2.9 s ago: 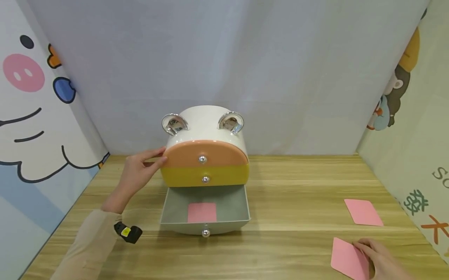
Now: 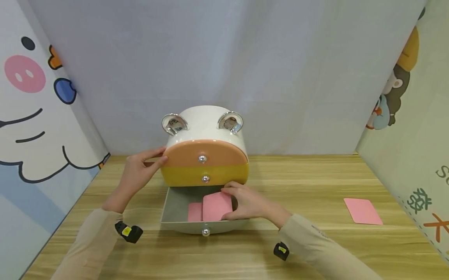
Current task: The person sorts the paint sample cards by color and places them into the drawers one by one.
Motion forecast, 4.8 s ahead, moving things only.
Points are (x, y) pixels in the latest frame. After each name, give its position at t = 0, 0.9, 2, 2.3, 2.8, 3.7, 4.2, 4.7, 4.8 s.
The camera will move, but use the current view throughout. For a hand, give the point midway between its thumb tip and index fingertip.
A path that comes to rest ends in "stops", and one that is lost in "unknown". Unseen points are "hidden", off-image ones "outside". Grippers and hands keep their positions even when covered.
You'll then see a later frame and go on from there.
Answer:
pink paint sample card: (363, 211) (363, 211) (361, 211) (359, 213) (356, 211) (288, 191) (241, 199) (223, 204) (221, 204)
right hand: (220, 200) (291, 185) (351, 209) (349, 210) (347, 207) (282, 190) (240, 195) (222, 198) (221, 199)

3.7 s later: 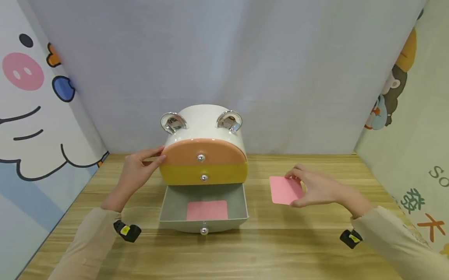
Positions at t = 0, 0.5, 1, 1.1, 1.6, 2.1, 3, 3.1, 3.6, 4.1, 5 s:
pink paint sample card: (286, 191) (239, 197) (221, 203) (220, 203) (213, 209) (213, 209) (213, 209) (213, 209) (213, 209) hidden hidden
gray-green drawer with silver knob: (204, 209) (204, 209) (204, 209) (204, 209) (204, 209) (204, 209) (203, 210) (203, 210) (204, 203) (205, 196) (205, 192)
right hand: (280, 189) (238, 194) (221, 197) (219, 198) (219, 198) (214, 226) (205, 225) (204, 225) (205, 216) (206, 199) (206, 191)

